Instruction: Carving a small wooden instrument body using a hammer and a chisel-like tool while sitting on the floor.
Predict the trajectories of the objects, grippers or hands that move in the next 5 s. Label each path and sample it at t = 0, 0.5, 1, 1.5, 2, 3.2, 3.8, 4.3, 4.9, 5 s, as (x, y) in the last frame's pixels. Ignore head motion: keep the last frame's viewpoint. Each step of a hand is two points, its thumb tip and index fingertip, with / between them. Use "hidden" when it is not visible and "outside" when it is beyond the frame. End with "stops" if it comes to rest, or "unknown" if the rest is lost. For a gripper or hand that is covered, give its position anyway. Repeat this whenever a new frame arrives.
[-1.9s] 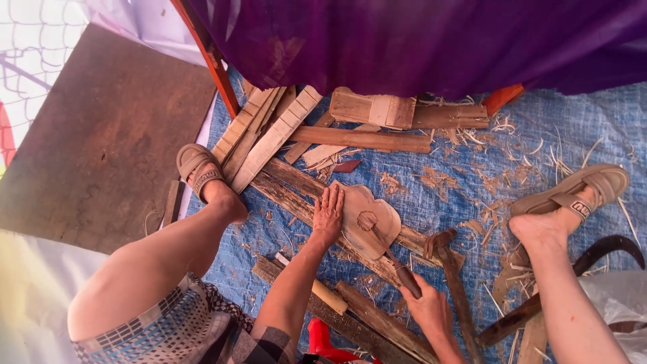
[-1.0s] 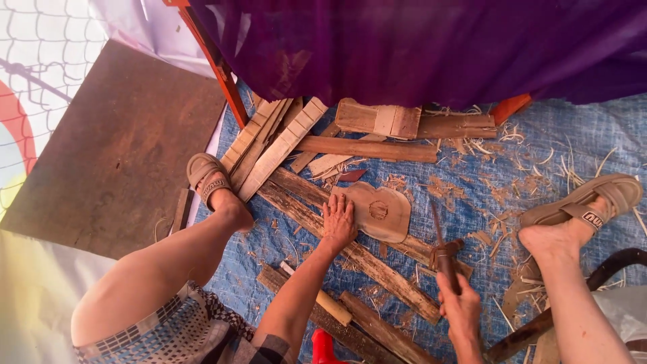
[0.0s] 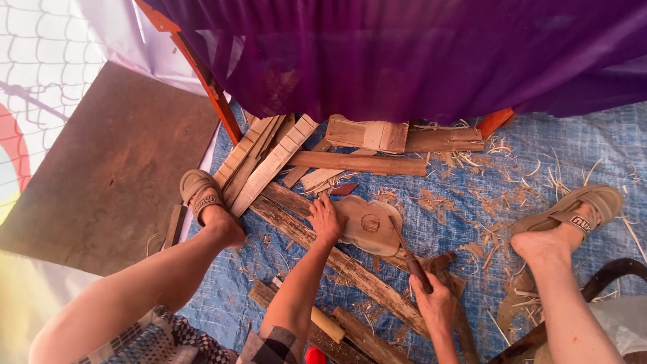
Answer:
guitar-shaped wooden body: (367, 224) (378, 223) (381, 224) (381, 224) (381, 224) (346, 237) (348, 237) (348, 239) (331, 237) (331, 237)
chisel with dark wooden handle: (409, 258) (421, 253) (441, 249) (448, 250) (453, 253) (412, 262) (395, 266) (389, 257) (366, 218) (367, 216)
long rough wooden plank: (341, 265) (341, 265) (341, 265) (346, 252) (345, 258) (333, 265) stops
left hand: (342, 217)/(324, 199) (346, 220)/(330, 225) (370, 295)/(384, 255) (361, 237)/(338, 201) (344, 226)/(326, 209) (333, 227)/(304, 200) (330, 233)/(310, 201) (331, 235)/(310, 204) (388, 233)/(384, 199) (388, 231)/(385, 213)
right hand: (413, 277)/(422, 275) (423, 274)/(433, 269) (440, 272)/(447, 265) (446, 275)/(452, 268) (453, 273)/(453, 273) (419, 286)/(432, 273) (407, 284)/(416, 270) (401, 267)/(407, 258) (371, 211)/(381, 202) (412, 239)/(423, 231)

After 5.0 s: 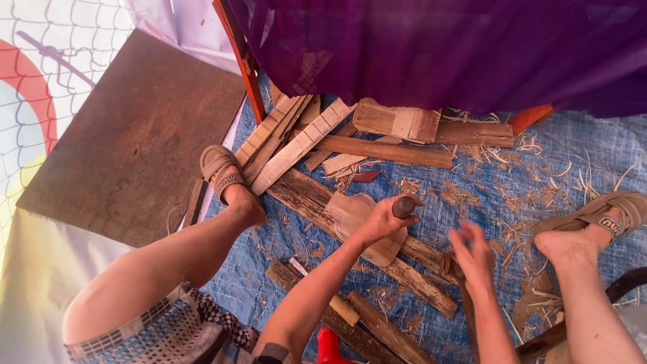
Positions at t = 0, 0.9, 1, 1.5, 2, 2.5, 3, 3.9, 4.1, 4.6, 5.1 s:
claw hammer: (462, 288) (468, 279) (471, 274) (513, 235) (452, 243) (452, 240) (492, 259) (556, 234) (458, 240) (453, 231) (489, 276)
right hand: (448, 235)/(458, 227) (459, 286)/(470, 284) (458, 275)/(465, 277) (484, 226)/(493, 204) (452, 230)/(465, 224) (438, 240)/(447, 214) (469, 259)/(475, 260) (511, 233)/(510, 220) (444, 239)/(450, 208) (441, 232)/(453, 231) (480, 277)/(502, 274)

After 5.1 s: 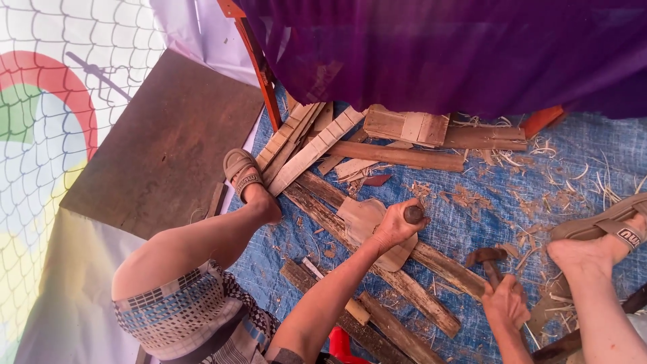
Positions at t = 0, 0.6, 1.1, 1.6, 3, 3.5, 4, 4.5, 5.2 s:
chisel with dark wooden handle: (411, 215) (414, 226) (447, 253) (461, 276) (420, 275) (417, 257) (417, 274) (425, 263) (404, 224)
claw hammer: (493, 277) (480, 279) stops
left hand: (428, 223)/(419, 218) (429, 233)/(425, 225) (455, 253)/(452, 251) (467, 277)/(463, 273) (351, 226)/(355, 206) (350, 230)/(356, 206) (351, 226)/(356, 203) (352, 226)/(357, 204) (347, 228)/(359, 205)
right hand: (487, 280)/(508, 276) (391, 257)/(403, 238) (544, 221)/(543, 222) (607, 192)/(581, 195) (429, 294)/(437, 287) (431, 266)/(444, 264) (425, 289)/(432, 297) (439, 270)/(449, 260) (414, 224)/(422, 215)

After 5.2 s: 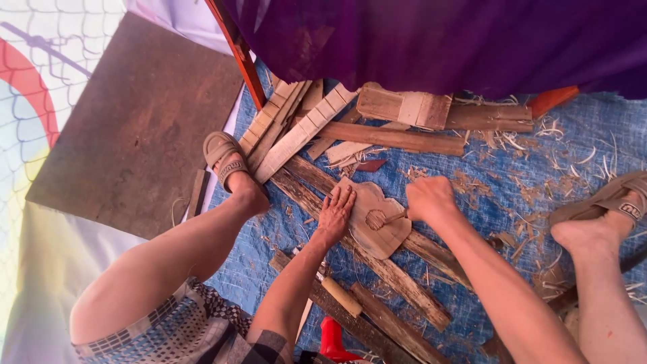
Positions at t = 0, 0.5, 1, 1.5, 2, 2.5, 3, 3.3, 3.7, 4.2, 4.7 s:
guitar-shaped wooden body: (375, 218) (374, 218) (372, 219) (369, 216) (369, 216) (369, 216) (369, 216) (369, 216) (380, 200) (372, 207) (372, 219)
chisel with dark wooden handle: (404, 213) (419, 251) (414, 245) (416, 208) (407, 199) (409, 204) (412, 208) (404, 186) (391, 167) (395, 182) (413, 197)
claw hammer: (498, 245) (498, 245) (498, 245) (498, 245) (516, 297) hidden (466, 310) outside (416, 325) (450, 282) (557, 271)
left hand: (343, 215)/(355, 191) (342, 213)/(355, 189) (341, 216)/(354, 189) (426, 223)/(435, 206) (422, 212)/(418, 205) (424, 215)/(421, 207) (421, 219)/(419, 212) (422, 200)/(416, 189) (417, 175)/(405, 180) (416, 188)/(404, 192) (428, 205)/(425, 192)
right hand: (415, 214)/(423, 204) (422, 263)/(431, 261) (429, 255)/(430, 246) (473, 218)/(478, 208) (477, 262)/(484, 266) (455, 231)/(452, 214) (441, 234)/(446, 212) (451, 267)/(441, 249) (389, 296)/(393, 282) (436, 270)/(447, 263) (513, 239)/(510, 225)

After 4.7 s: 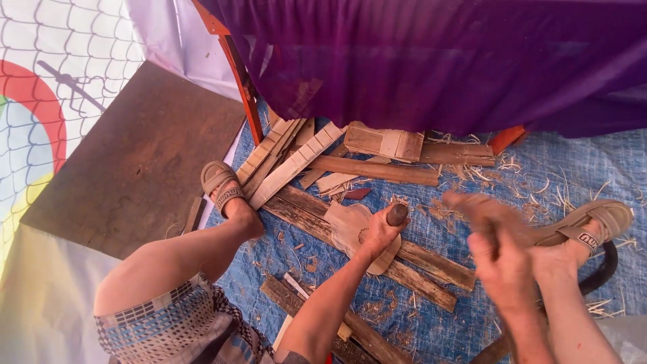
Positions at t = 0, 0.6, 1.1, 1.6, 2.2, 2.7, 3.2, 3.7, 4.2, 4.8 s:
chisel with dark wooden handle: (395, 216) (397, 219) (399, 220) (394, 219) (387, 228) (410, 271) (404, 278) (393, 287) (403, 280) (407, 273)
claw hammer: (488, 231) (510, 216) (477, 228) (460, 278) (419, 269) stops
left hand: (409, 223)/(406, 211) (413, 225)/(404, 220) (409, 229)/(408, 217) (394, 235)/(392, 217) (342, 237)/(339, 213) (345, 232)/(339, 210) (342, 232)/(337, 209) (343, 230)/(338, 208) (345, 232)/(338, 208) (347, 238)/(337, 208)
right hand: (477, 238)/(474, 228) (469, 214)/(471, 206) (459, 233)/(454, 234) (458, 283)/(469, 278) (381, 209)/(391, 195) (425, 285)/(435, 275) (418, 297)/(431, 294) (394, 305)/(401, 310) (409, 292)/(412, 294) (417, 286)/(423, 278)

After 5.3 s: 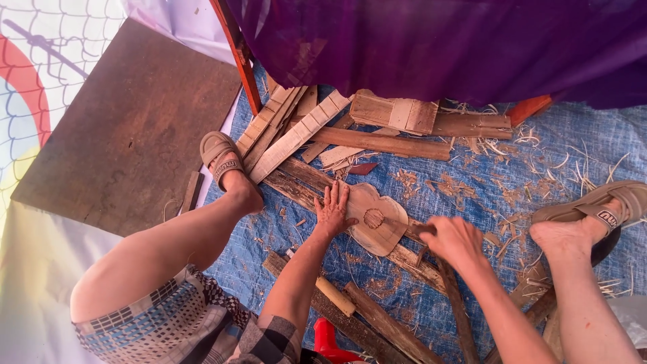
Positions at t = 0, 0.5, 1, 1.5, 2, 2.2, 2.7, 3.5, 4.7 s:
chisel with dark wooden handle: (417, 227) (409, 196) (418, 197) (415, 196) (416, 194) (413, 193) (408, 198) (403, 193) (411, 199)
claw hammer: (450, 285) (450, 285) (453, 272) (454, 271) (483, 250) (630, 254) (625, 236) (511, 255) (465, 224)
left hand: (359, 223)/(348, 186) (432, 212)/(430, 187) (432, 212)/(426, 202) (430, 210)/(426, 202) (431, 209)/(425, 201) (433, 208)/(421, 200) (422, 209)/(420, 198) (418, 201)/(415, 188) (425, 208)/(424, 200)
right hand: (428, 235)/(432, 230) (435, 195)/(439, 193) (442, 274)/(450, 270) (441, 274)/(447, 272) (460, 238)/(462, 239) (532, 195)/(507, 235) (534, 211)/(522, 240) (484, 242)/(481, 241) (537, 213)/(511, 211)

